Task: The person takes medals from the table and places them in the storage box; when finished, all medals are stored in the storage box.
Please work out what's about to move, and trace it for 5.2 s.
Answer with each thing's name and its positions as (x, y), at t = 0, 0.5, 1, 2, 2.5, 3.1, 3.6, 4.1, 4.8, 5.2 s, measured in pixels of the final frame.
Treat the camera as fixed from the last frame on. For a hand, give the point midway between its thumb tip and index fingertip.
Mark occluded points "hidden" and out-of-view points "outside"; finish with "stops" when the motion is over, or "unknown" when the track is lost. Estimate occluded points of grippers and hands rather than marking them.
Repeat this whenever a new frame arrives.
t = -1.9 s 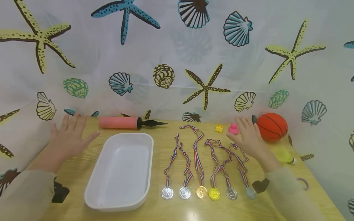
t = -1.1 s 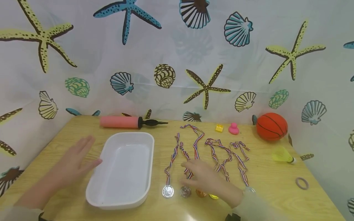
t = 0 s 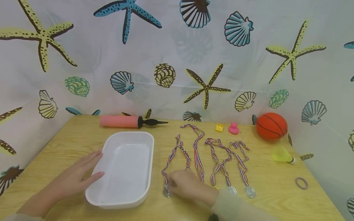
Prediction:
silver medal with striped ribbon: (168, 192) (175, 142) (152, 97) (118, 131) (118, 150) (116, 157) stops
right hand: (162, 181) (170, 137) (150, 98) (119, 129) (119, 145) (119, 150) (125, 130) (159, 140) (176, 180) (175, 183)

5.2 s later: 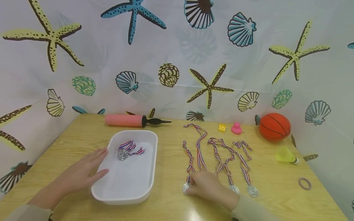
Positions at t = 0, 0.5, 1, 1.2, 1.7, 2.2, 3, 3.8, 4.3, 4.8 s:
silver medal with striped ribbon: (187, 188) (187, 188) (184, 141) (172, 125) (140, 121) (135, 143) (133, 156) stops
right hand: (178, 181) (179, 178) (176, 136) (166, 122) (137, 118) (132, 138) (130, 148) (145, 132) (188, 163) (193, 180)

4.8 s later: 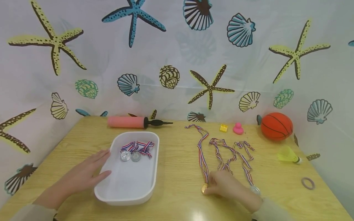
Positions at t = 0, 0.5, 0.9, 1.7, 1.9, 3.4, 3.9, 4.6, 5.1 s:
bronze medal with striped ribbon: (206, 189) (204, 188) (202, 178) (188, 108) (171, 88) (122, 172) stops
right hand: (194, 180) (195, 181) (193, 172) (181, 110) (166, 92) (122, 166) (123, 164) (160, 137) (204, 159)

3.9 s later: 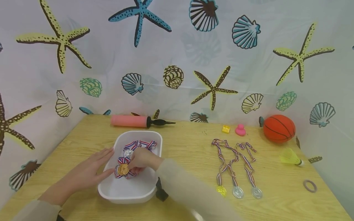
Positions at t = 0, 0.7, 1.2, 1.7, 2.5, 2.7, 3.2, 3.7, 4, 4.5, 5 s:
gold medal with striped ribbon: (221, 191) (221, 191) (221, 191) (220, 191) (221, 186) (221, 168) (202, 117) (156, 118) (142, 146) (138, 168) (137, 170)
right hand: (126, 163) (165, 136) (207, 159) (207, 180) (209, 174) (210, 160) (195, 116) (154, 116) (140, 139) (135, 159) (135, 159)

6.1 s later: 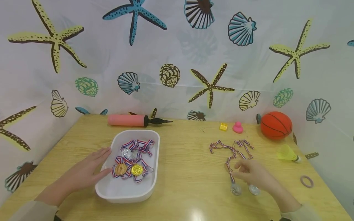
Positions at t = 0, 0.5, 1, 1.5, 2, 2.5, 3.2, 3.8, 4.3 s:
silver medal with striped ribbon: (236, 190) (234, 189) (234, 174) (209, 122) (140, 107) (117, 162) (119, 191) (113, 190) (113, 190)
right hand: (218, 165) (219, 181) (219, 164) (200, 119) (141, 105) (119, 151) (120, 181) (123, 167) (178, 146)

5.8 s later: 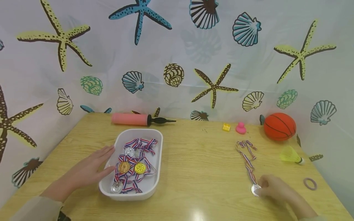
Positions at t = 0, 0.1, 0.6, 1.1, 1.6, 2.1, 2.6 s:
silver medal with striped ribbon: (256, 190) (256, 190) (252, 148) (229, 107) (183, 94) (140, 136) (136, 179)
right hand: (239, 181) (240, 179) (239, 144) (219, 107) (178, 95) (140, 130) (135, 165)

